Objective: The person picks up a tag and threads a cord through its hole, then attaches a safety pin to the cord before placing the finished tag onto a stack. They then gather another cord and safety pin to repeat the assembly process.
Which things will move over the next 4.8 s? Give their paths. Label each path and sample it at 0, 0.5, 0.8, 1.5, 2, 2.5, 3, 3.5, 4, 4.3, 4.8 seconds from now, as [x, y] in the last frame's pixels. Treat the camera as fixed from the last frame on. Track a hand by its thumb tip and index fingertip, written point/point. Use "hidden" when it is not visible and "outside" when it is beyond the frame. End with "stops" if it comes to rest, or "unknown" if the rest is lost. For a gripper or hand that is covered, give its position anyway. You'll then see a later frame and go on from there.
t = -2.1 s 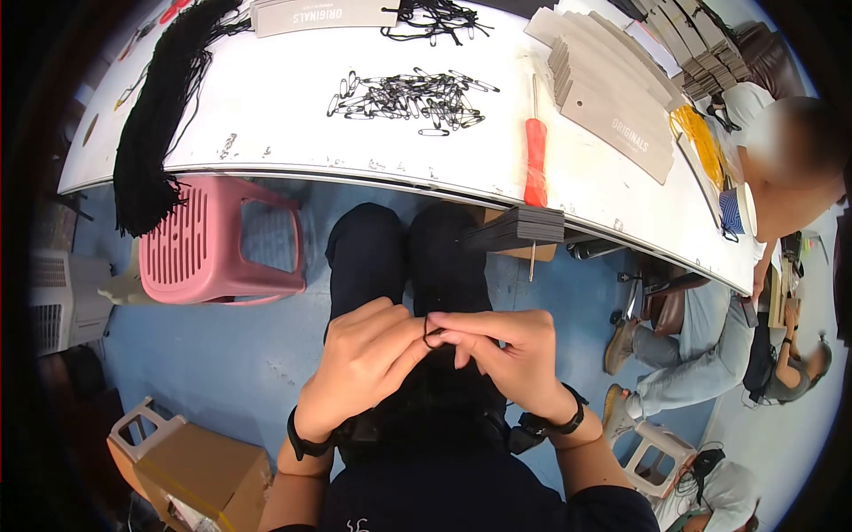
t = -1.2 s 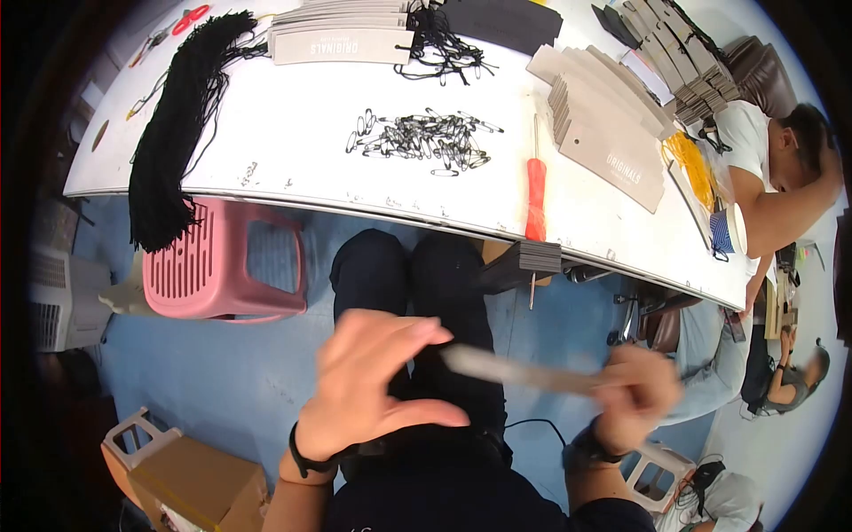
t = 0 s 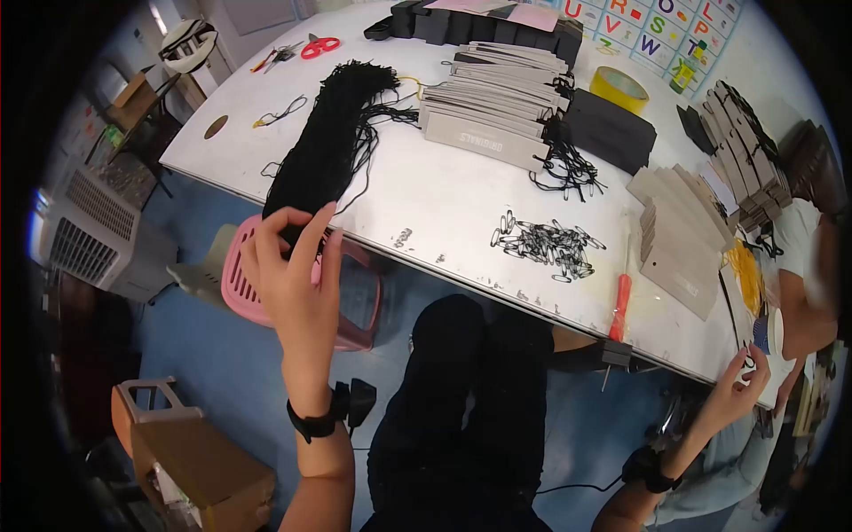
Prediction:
black cord: hidden [356, 181] [392, 207] [428, 282] [448, 369] [504, 377] [480, 374] [485, 386] [488, 396] [483, 401] [481, 412]
left hand: [333, 238]/[327, 223] [331, 208]/[324, 207] [385, 264]/[383, 259] [380, 305]/[386, 306] [398, 293]/[419, 318] [476, 362]/[508, 375] [468, 355]/[500, 361] [479, 389]/[478, 417] [490, 403]/[496, 425] [478, 397]/[495, 417] [482, 414]/[476, 444]
right hand: [745, 351]/[752, 347] [729, 362]/[733, 352] [544, 437]/[558, 409] [447, 382]/[442, 365] [483, 411]/[480, 402] [522, 374]/[508, 366] [489, 399]/[485, 392] [506, 388]/[497, 378] [497, 394]/[492, 389] [493, 396]/[489, 389] [484, 407]/[476, 396]

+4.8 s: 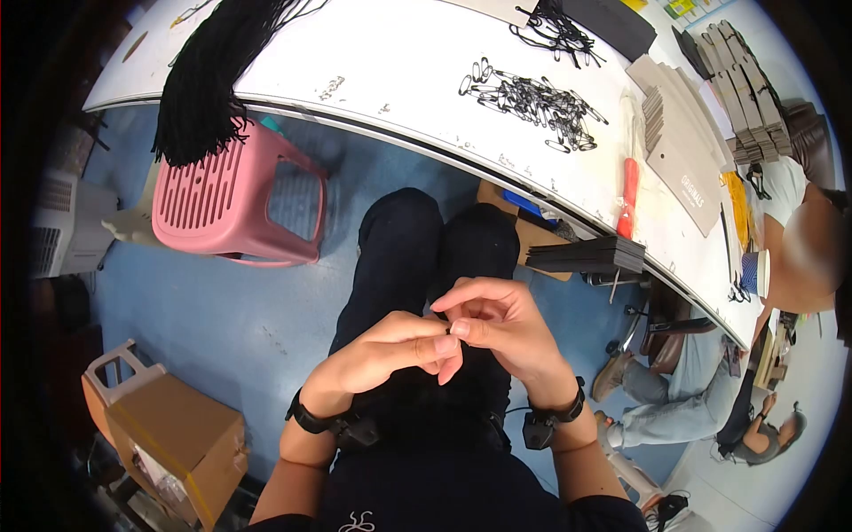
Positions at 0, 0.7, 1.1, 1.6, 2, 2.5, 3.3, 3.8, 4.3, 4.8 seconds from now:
black cord: [447, 330] [452, 347] [452, 323] [465, 316] [434, 256] [441, 251] [448, 250] [449, 244] [466, 259] [475, 267]
black safety pin: hidden hidden hidden hidden hidden hidden [557, 139] [577, 125] [504, 249] [485, 264]
left hand: [450, 334]/[443, 373] [449, 364]/[445, 386] [444, 332]/[465, 320] [452, 322]/[462, 316] [420, 268]/[427, 255] [425, 261]/[435, 253] [433, 259]/[443, 251] [435, 254]/[445, 246] [451, 270]/[460, 255] [457, 280]/[465, 264]
right hand: [451, 324]/[439, 309] [456, 345]/[452, 340] [453, 323]/[456, 314] [463, 322]/[475, 308] [588, 157]/[603, 143] [590, 151]/[602, 142] [577, 146]/[588, 137] [594, 136]/[602, 126] [500, 277]/[548, 281] [486, 289]/[526, 286]

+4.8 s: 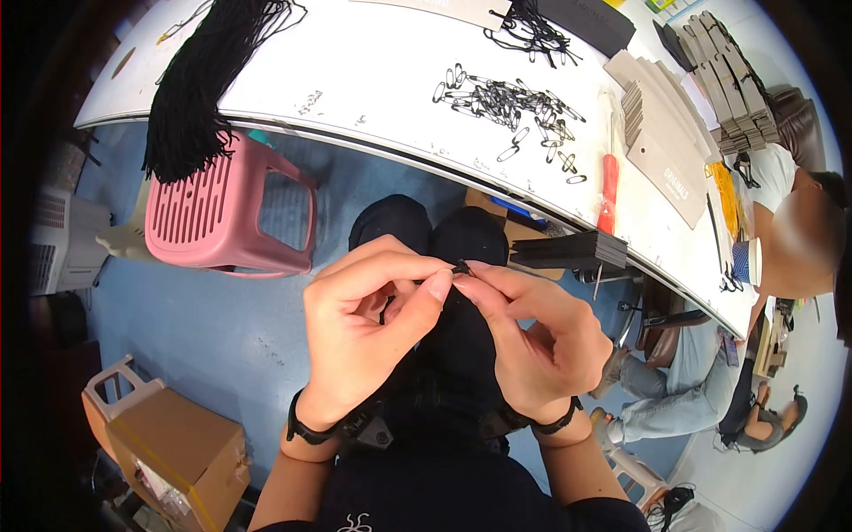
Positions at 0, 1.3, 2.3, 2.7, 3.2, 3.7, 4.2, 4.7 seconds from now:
black cord: [455, 270] [454, 280] [449, 272] [461, 283] [465, 287] [456, 287] [463, 292] [468, 290]
black safety pin: [465, 266] [460, 288] [467, 272] [468, 278] [473, 280] [465, 283] stops
left hand: [439, 284]/[446, 267] [442, 289]/[452, 269] [434, 279]/[442, 267] [440, 291]/[449, 278] [445, 294]/[454, 288] [436, 292]/[444, 290] [444, 300]/[448, 294] [449, 299]/[455, 285]
right hand: [468, 291]/[505, 286] [456, 315]/[481, 291] [459, 291]/[479, 287] [456, 293]/[475, 287] [455, 296]/[479, 285] [450, 297]/[472, 286] stops

